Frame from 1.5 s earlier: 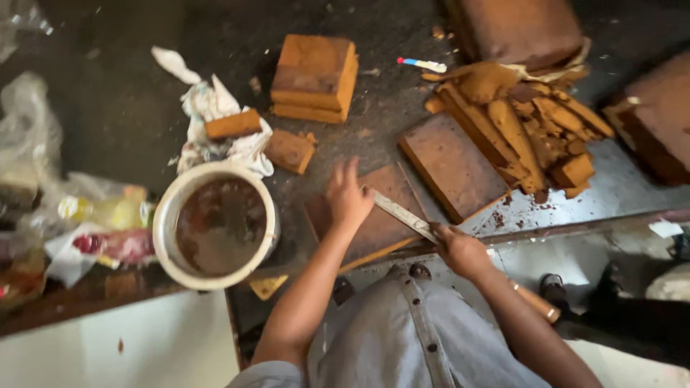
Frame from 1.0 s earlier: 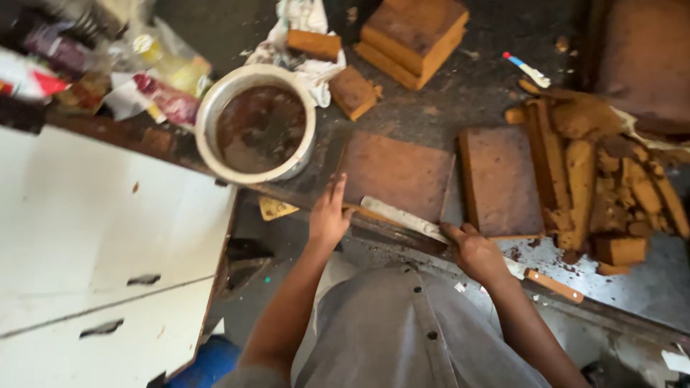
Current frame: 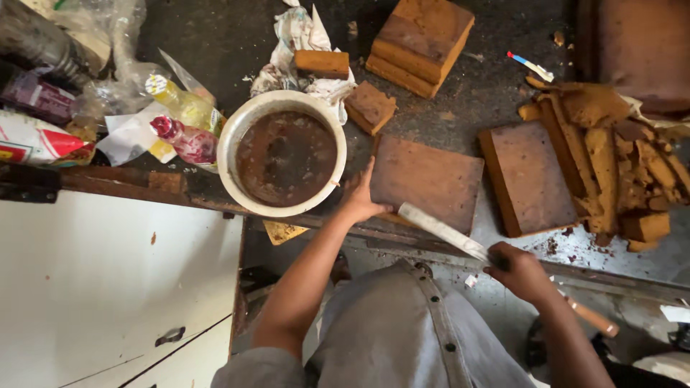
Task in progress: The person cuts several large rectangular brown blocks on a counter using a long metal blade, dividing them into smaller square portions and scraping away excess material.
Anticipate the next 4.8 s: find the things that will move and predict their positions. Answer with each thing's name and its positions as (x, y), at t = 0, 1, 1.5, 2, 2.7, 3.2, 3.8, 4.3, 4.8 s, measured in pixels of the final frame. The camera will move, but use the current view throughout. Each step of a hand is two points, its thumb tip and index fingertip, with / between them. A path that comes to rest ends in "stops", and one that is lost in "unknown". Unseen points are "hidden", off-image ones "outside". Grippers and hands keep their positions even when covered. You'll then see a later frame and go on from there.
long metal knife with wooden handle: (480, 253) (412, 207) (406, 208) (409, 212) (407, 228) (404, 242) (468, 216) (596, 173) (456, 182)
wide brown cake slab: (427, 185) (429, 190) (429, 189) (430, 190) (427, 190) (447, 198) (447, 198) (447, 198) (408, 193)
narrow brown cake piece: hidden hidden hidden hidden hidden (389, 197) (379, 204) (534, 133) (553, 118)
left hand: (390, 209)/(369, 154) (404, 227)/(372, 173) (400, 224)/(369, 172) (401, 225)/(371, 173) (401, 227)/(369, 175) (396, 220)/(365, 190) (373, 202)/(371, 199) (438, 134)/(410, 119) (390, 198)/(368, 186)
right hand: (485, 270)/(490, 252) (412, 255)/(419, 256) (407, 257)/(413, 258) (404, 262)/(414, 258) (405, 275)/(415, 271) (400, 285)/(411, 274) (454, 260)/(457, 261) (541, 238)/(541, 238) (458, 236)/(455, 232)

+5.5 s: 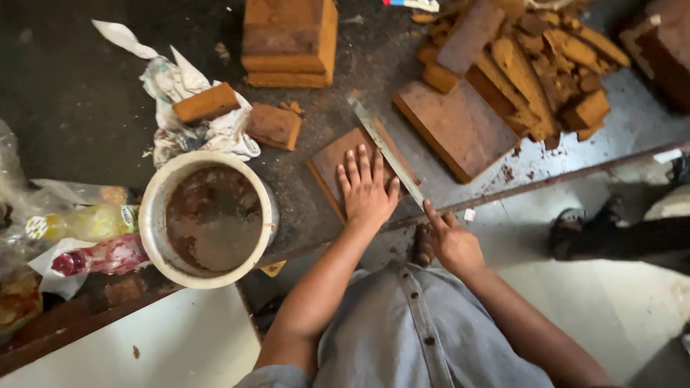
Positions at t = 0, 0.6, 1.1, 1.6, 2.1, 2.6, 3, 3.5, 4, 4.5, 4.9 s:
long metal knife with wooden handle: (411, 189) (428, 198) (413, 197) (409, 188) (417, 189) (382, 203) (392, 209) (398, 201) (388, 192) (404, 213) (432, 192)
wide brown cake slab: (359, 172) (358, 170) (353, 177) (353, 176) (346, 187) (333, 187) (333, 189) (336, 193) (336, 193) (335, 196) (348, 195)
long orange cake trimming: hidden hidden hidden hidden hidden hidden hidden hidden (371, 166) (371, 166) (408, 132)
left hand: (396, 181)/(376, 149) (394, 177)/(375, 147) (392, 174)/(374, 144) (392, 173)/(372, 144) (384, 224)/(381, 175) (356, 191)/(329, 164) (360, 193)/(333, 166) (362, 184)/(337, 157) (362, 184)/(338, 156) (353, 158)/(328, 149) (387, 182)/(362, 158)
right hand: (432, 232)/(430, 203) (448, 227)/(442, 205) (427, 225)/(424, 199) (432, 225)/(426, 201) (436, 221)/(430, 196) (407, 245)/(400, 218) (416, 247)/(408, 221) (418, 226)/(409, 205) (410, 218)/(404, 200) (437, 251)/(430, 230) (445, 226)/(445, 209)

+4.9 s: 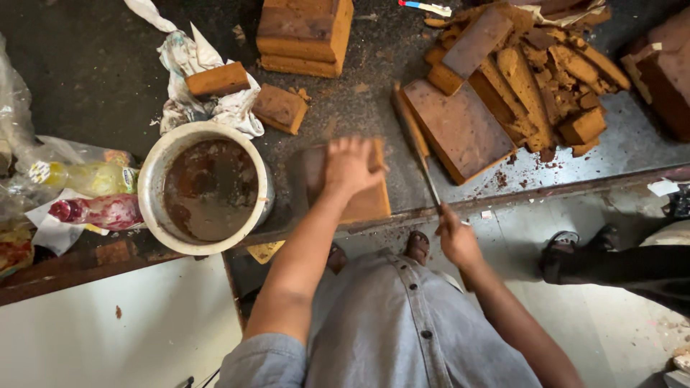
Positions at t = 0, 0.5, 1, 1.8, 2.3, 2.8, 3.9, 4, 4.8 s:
long metal knife with wooden handle: (430, 185) (396, 134) (406, 205) (404, 219) (409, 224) (392, 183) (381, 198) (391, 211) (388, 197)
wide brown cake slab: (347, 181) (354, 189) (351, 190) (350, 190) (345, 190) (339, 185) (324, 182) stops
long orange cake trimming: (411, 121) (396, 123) stops
left hand: (386, 170)/(365, 145) (338, 211)/(313, 200) (385, 187)/(369, 154) (385, 187)/(373, 156) (391, 184)/(364, 153) (356, 237)/(350, 189) (362, 191)/(342, 160) (364, 190)/(343, 159) (369, 191)/(346, 157)
right hand: (440, 220)/(441, 204) (410, 178)/(415, 170) (414, 235)/(415, 208) (408, 238)/(408, 216) (423, 257)/(422, 237) (414, 222)/(410, 195) (401, 235)/(395, 209) (405, 242)/(399, 216) (408, 230)/(403, 212)

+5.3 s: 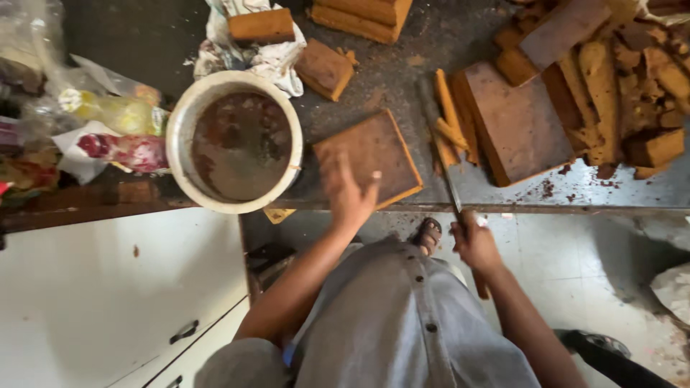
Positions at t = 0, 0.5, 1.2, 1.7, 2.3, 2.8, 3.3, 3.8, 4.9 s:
long metal knife with wooden handle: (451, 189) (449, 124) (589, 44) (606, 10) outside outside (611, 139) (560, 115) (551, 118)
wide brown cake slab: (368, 164) (392, 164) outside outside outside outside stops
narrow brown cake piece: (555, 39) (555, 39) (555, 39) (555, 39) (555, 39) (555, 39) (571, 8) (383, 119) (358, 114)
long orange cake trimming: (448, 106) (448, 106) (448, 106) (448, 106) (448, 106) (448, 106) (448, 106) (448, 106) (437, 10)
left hand: (378, 176)/(341, 149) (344, 154)/(359, 158) (367, 24)/(371, 16) outside outside outside (543, 47)/outside (384, 147)/(346, 123) (445, 89)/(430, 61)
right hand: (455, 225)/(459, 216) (447, 168)/(452, 162) (557, 122)/(549, 116) (560, 90)/(555, 88) outside (488, 46)/(495, 53) (572, 181)/(580, 186) (542, 169)/(552, 174) (539, 180)/(546, 176)

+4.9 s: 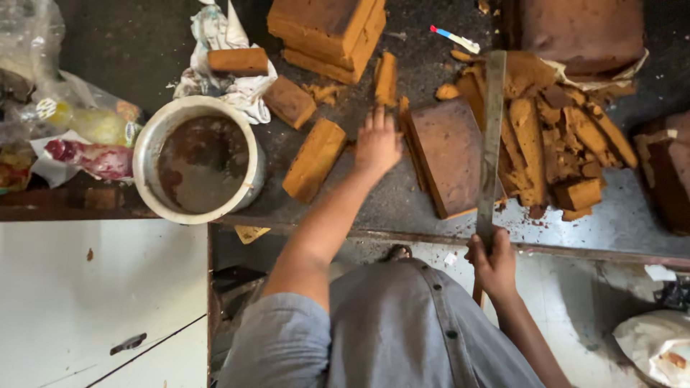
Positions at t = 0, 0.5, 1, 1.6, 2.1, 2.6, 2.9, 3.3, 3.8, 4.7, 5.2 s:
long metal knife with wooden handle: (488, 183) (501, 177) (493, 142) (454, 180) (474, 187) (532, 174) (465, 222) (455, 230) (489, 192) (451, 226) (450, 226)
narrow brown cake piece: (315, 160) (315, 160) (383, 184) (392, 196) (400, 179) (404, 186) (397, 182) (387, 187) (396, 192) (393, 162) (384, 162)
rectangular brown cake slab: (452, 157) (452, 157) (455, 165) (436, 185) (442, 187) (455, 179) (447, 175) (443, 179) (444, 184) (416, 207) (414, 207)
long orange cake trimming: (386, 80) (385, 78) (397, 94) stops
short orange cake trimming: hidden (402, 101) (417, 110) stops
flat orange cake scrap: hidden (360, 129) (376, 131) stops
left hand: (399, 145)/(387, 119) (405, 112)/(389, 95) (394, 210)/(363, 164) (399, 202)/(374, 168) (399, 192)/(391, 160) (408, 195)/(385, 165) (414, 201)/(391, 161) (449, 212)/(449, 172) (431, 201)/(408, 163) (441, 196)/(436, 160) (437, 195)/(433, 160)
right hand: (475, 239)/(482, 235) (486, 221)/(495, 222) (486, 174)/(496, 168) (452, 206)/(461, 194) (459, 216)/(471, 212) (505, 217)/(520, 211) (458, 255)/(468, 245) (451, 257)/(462, 244) (481, 229)/(487, 221) (454, 252)/(464, 235) (452, 252)/(457, 243)

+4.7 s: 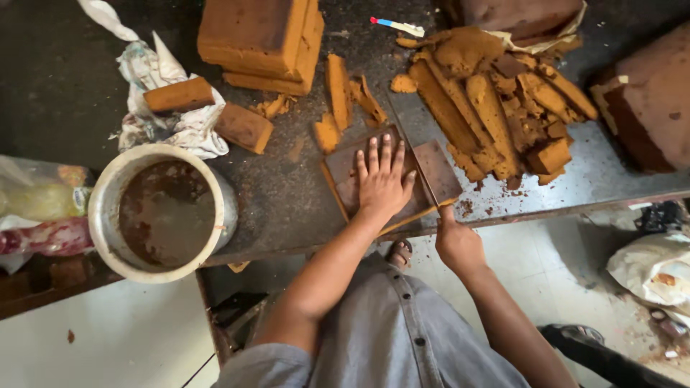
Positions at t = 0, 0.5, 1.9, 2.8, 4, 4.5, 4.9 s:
long metal knife with wooden handle: (433, 199) (432, 200) (451, 206) (447, 175) (386, 243) (383, 247) (380, 244)
narrow brown cake piece: (361, 153) (353, 157) (359, 164) (343, 212) (333, 206) stops
rectangular brown cake slab: (394, 192) (392, 195) (388, 210) (374, 200) (361, 195) stops
small brown cake block: (437, 172) (437, 172) (449, 167) (457, 158) stops
left hand: (415, 174)/(402, 141) (411, 174)/(399, 141) (402, 167)/(377, 129) (366, 224)/(330, 194) (351, 163)/(350, 157) (355, 166)/(357, 161) (355, 173)/(357, 166)
right hand: (442, 223)/(447, 204) (440, 224)/(443, 214) (461, 232)/(470, 214) (443, 210)/(450, 209) (391, 272)/(401, 244) (378, 264)/(393, 248) (376, 253)/(390, 245)

